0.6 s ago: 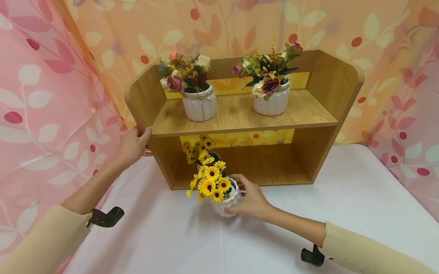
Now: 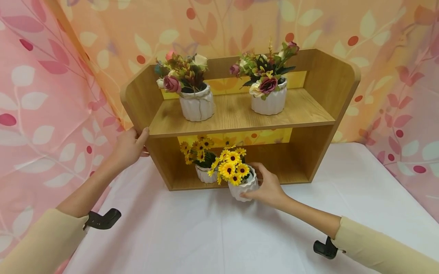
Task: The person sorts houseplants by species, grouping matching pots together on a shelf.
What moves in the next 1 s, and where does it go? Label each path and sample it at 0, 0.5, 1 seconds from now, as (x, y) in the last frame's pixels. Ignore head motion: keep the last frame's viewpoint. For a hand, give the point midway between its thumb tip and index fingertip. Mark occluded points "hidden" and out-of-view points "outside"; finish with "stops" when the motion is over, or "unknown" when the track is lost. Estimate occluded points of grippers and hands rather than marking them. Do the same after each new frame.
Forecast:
white pot of yellow sunflowers: (239, 178) (251, 168) (258, 160)
right hand: (244, 181) (256, 170) (262, 163)

